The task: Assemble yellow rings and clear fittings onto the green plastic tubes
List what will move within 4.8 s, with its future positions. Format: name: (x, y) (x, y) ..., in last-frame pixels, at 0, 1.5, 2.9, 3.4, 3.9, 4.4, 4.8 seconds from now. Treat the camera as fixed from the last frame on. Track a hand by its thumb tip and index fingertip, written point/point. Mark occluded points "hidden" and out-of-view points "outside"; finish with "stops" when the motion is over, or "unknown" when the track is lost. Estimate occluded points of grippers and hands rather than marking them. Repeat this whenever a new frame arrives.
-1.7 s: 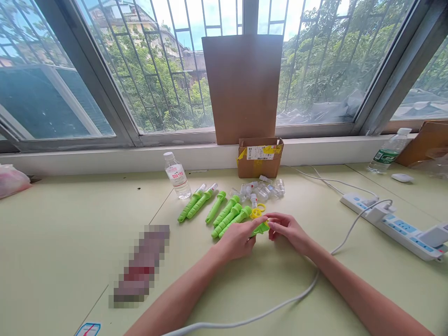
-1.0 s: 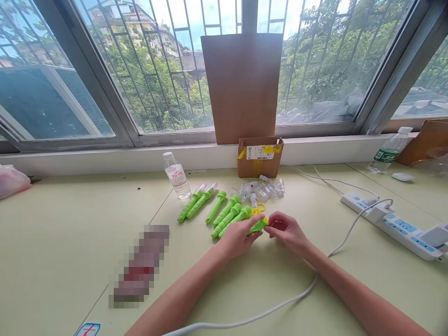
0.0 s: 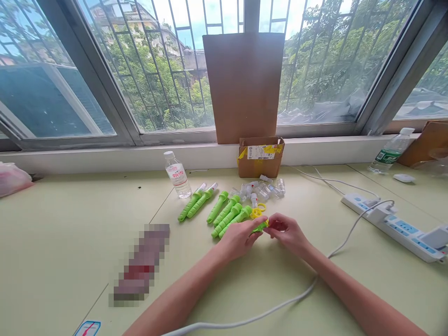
green plastic tube: (255, 230) (249, 240) (250, 239) (249, 240) (256, 227) (251, 238) (251, 236)
left hand: (259, 234)/(267, 219) (265, 227)/(266, 216) (263, 225)/(262, 213) (263, 225)/(263, 214) (265, 224)/(267, 221) (261, 220)/(264, 233) (258, 220)/(261, 234)

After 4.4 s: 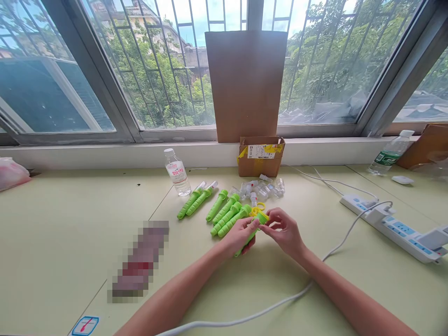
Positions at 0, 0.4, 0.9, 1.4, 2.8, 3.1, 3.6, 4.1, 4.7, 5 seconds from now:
green plastic tube: (250, 236) (250, 234) (251, 233) (255, 224) (254, 227) (254, 234) stops
left hand: (260, 219)/(263, 232) (257, 218)/(259, 233) (265, 227)/(260, 225) (264, 225)/(259, 230) (264, 228)/(257, 225) (264, 226)/(262, 237) (262, 224)/(261, 237) (259, 221)/(258, 234) stops

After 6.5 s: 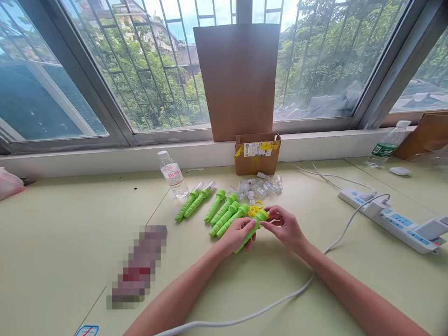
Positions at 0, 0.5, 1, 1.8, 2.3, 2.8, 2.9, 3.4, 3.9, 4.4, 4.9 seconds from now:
left hand: (258, 220)/(256, 234) (259, 222)/(257, 231) (262, 230)/(252, 225) (259, 225)/(261, 232) (258, 223)/(260, 231) (261, 229)/(253, 226) (261, 228)/(254, 228) (261, 225)/(257, 229) stops

